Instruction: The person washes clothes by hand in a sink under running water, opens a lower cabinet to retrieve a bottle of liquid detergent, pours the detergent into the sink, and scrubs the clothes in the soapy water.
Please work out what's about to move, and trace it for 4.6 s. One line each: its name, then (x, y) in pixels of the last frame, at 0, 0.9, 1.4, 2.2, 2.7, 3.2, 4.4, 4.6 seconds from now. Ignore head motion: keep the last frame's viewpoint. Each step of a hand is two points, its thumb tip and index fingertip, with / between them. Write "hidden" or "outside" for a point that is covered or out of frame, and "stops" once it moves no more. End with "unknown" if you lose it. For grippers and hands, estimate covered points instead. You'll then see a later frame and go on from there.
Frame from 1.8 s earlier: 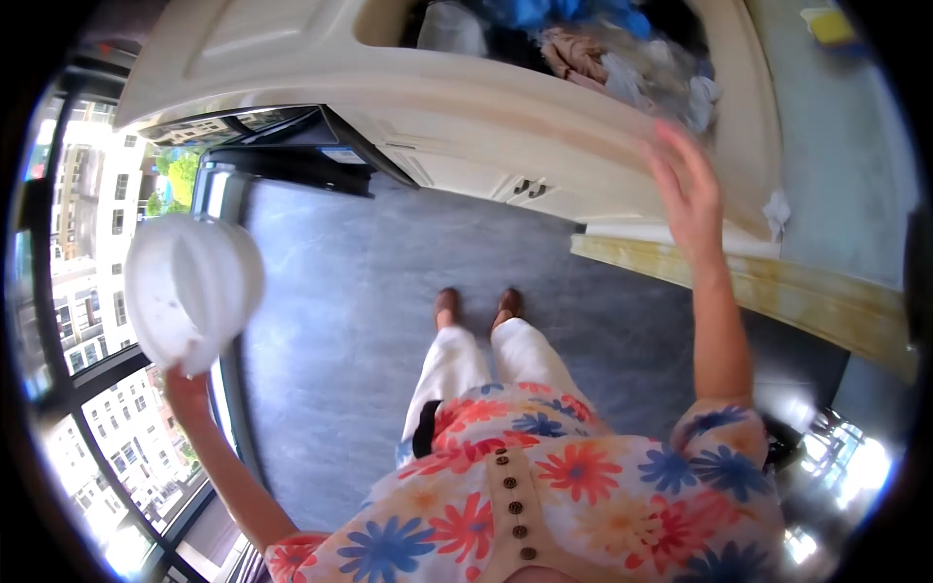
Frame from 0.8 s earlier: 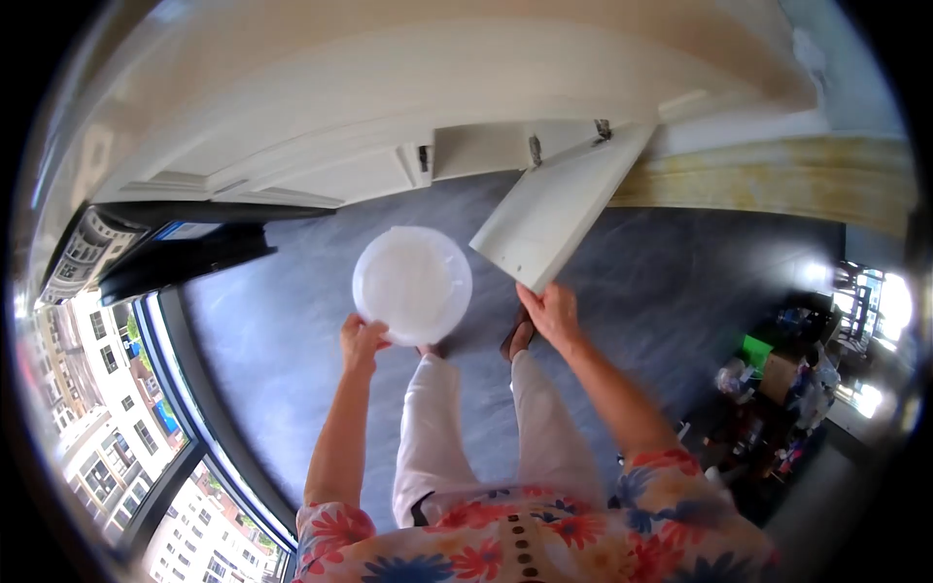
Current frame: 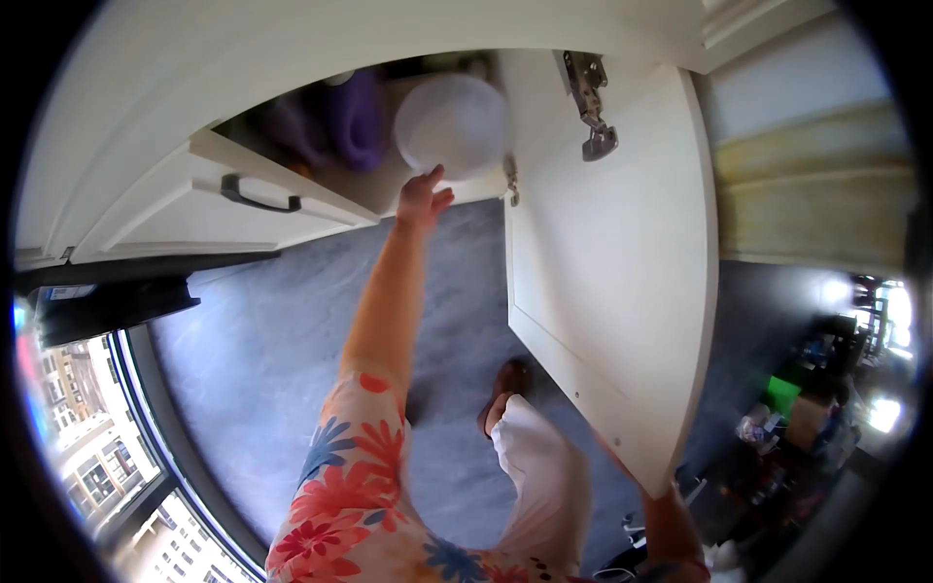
white cabinet door: (609, 262) (608, 266) (599, 270) (332, 484) stops
purple detergent bottle: (354, 120) (387, 156) (415, 325) hidden hidden hidden hidden hidden
white bottle cap: (338, 76) (360, 129) (435, 271) hidden hidden hidden hidden hidden
left hand: (440, 170)/(431, 170) (426, 171)/(411, 175) (424, 364)/(409, 350) unknown

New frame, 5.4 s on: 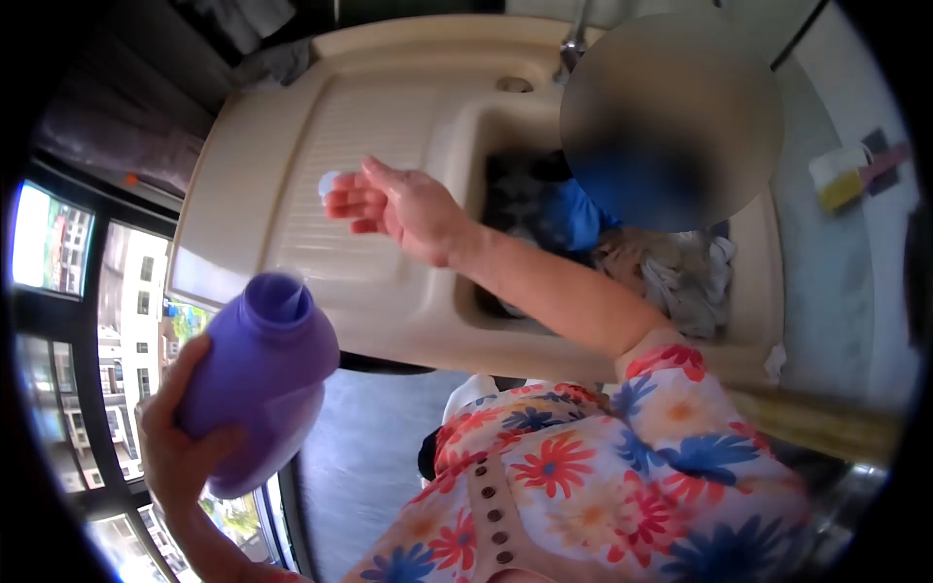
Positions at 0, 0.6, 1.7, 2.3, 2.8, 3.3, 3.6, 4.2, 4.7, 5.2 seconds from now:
purple detergent bottle: (259, 386) (322, 228) (257, 197) (167, 305) (164, 283) (171, 242) stops
white bottle cap: (332, 188) hidden hidden (273, 206) stops
peach garment: (624, 259) (624, 259) (624, 259) (624, 259) (624, 259) (624, 259) (573, 297) (580, 231) (577, 201) (604, 175)
light grey garment: (685, 277) (685, 277) (685, 277) (685, 277) (659, 275) (635, 300) (652, 293) (638, 293) stops
left hand: (237, 439)/(200, 335) (387, 195)/(426, 130) (187, 198)/(173, 111) (117, 337)/(96, 331) (135, 312)/(113, 317) (307, 255)/(309, 214) (558, 312)/(596, 280) (566, 234)/(568, 196) (506, 280)/(502, 217) (440, 285)/(448, 244)
right hand: (373, 153)/(340, 180) (518, 126)/(475, 124) (517, 157)/(514, 175) (609, 252)/(610, 255) (641, 271)/(641, 272) (650, 246)/(653, 256) (661, 236)/(659, 253) (657, 224)/(651, 242) (619, 196)/(617, 210) (595, 195)/(598, 196)

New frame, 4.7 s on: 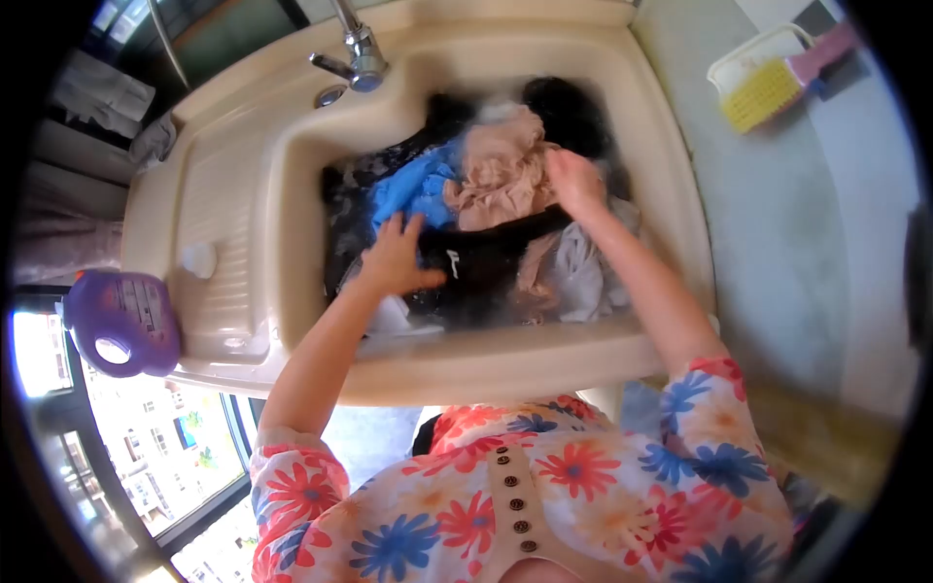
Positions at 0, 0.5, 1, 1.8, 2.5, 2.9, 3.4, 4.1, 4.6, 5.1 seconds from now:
peach garment: (503, 172) (525, 135) (524, 214) (550, 187) (454, 263) (522, 286) stops
white cloth: (391, 313) (386, 307) (485, 125) (479, 160) (397, 215) (381, 207) stops
light grey garment: (586, 270) (586, 270) (586, 270) (586, 270) (586, 270) (586, 270) (586, 270) (586, 270) (586, 270) (607, 209)
black garment with white logo: (474, 262) (474, 262) (427, 243) (450, 252) (353, 242) stops
plain black garment: (569, 114) (569, 114) (569, 114) (563, 97) (531, 181) (540, 202) (435, 230) (494, 177) (433, 174) (475, 181)
left hand: (438, 279)/(420, 212) (375, 299)/(375, 253) (448, 163)/(427, 116) (399, 275)/(411, 234) (377, 212)/(372, 206) (529, 190)/(522, 158) (366, 237)/(371, 221) (463, 210)/(456, 191) (432, 243)/(428, 232) (458, 247)/(451, 226)
right hand: (545, 157)/(549, 172) (521, 160)/(525, 161) (513, 236)/(518, 238) (576, 93)/(582, 100) (463, 289)/(484, 289) (577, 141)/(584, 143) (446, 241)/(444, 198) (545, 158)/(553, 141) (454, 211)/(466, 202) (536, 231)/(543, 218)

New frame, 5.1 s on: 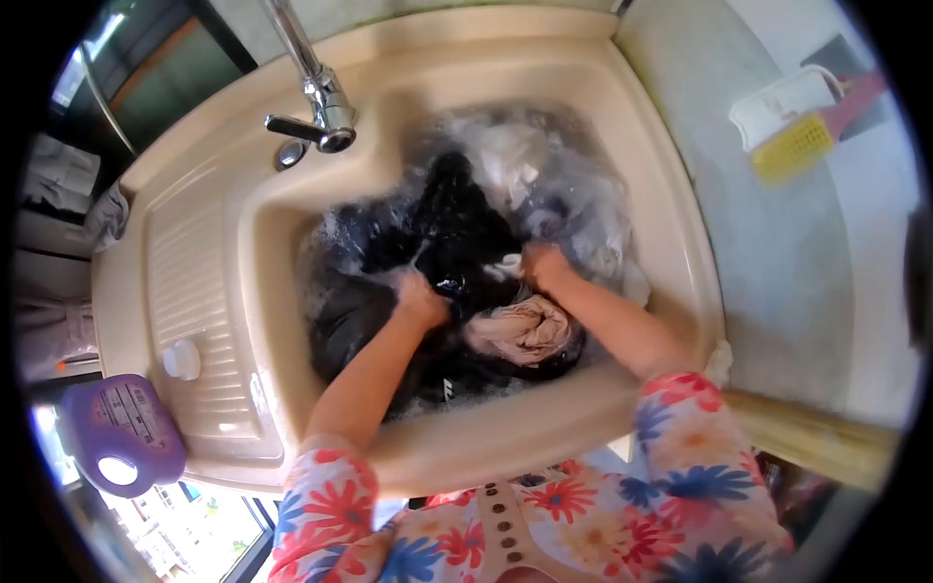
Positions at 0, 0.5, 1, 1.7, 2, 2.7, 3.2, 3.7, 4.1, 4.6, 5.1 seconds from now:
light grey garment: (598, 248) (607, 299) (600, 296) (576, 265) (583, 221) (591, 219) (597, 221) stops
plain black garment: (455, 233) (454, 253) (450, 283) (444, 356) (468, 334) (481, 337) stops
small off-white garment: (507, 157) (507, 157) (507, 157) (438, 275) (454, 231) (492, 224) (478, 259) (475, 255) (477, 244) (483, 237) (482, 245)
left hand: (449, 310)/(437, 287) (474, 219)/(462, 184) (487, 275)/(479, 241) (470, 390)/(454, 361) (498, 314)/(487, 291) (494, 260)/(499, 214) (488, 227)/(476, 200) (479, 229)/(465, 219) (484, 221)/(472, 192) (486, 238)/(472, 188) (487, 239)/(470, 190)
right hand: (525, 277)/(530, 260) (545, 246)/(546, 209) (559, 232)/(562, 209) (486, 335)/(480, 308) (489, 255)/(493, 232) (541, 231)/(541, 193) (546, 219)/(544, 202) (538, 160)/(519, 168) (511, 181)/(491, 197) (511, 187)/(504, 202) (441, 146)/(440, 151)

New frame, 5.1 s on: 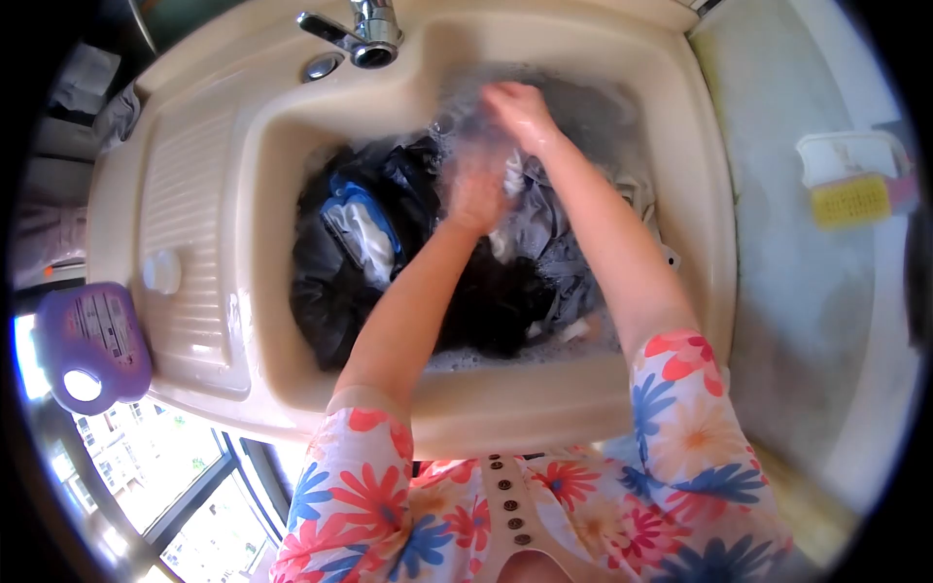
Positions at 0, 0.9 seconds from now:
small off-white garment: (506, 204) (489, 226)
left hand: (512, 198)/(506, 143) (462, 236)/(462, 192)
right hand: (486, 91)/(483, 95) (415, 147)/(407, 152)

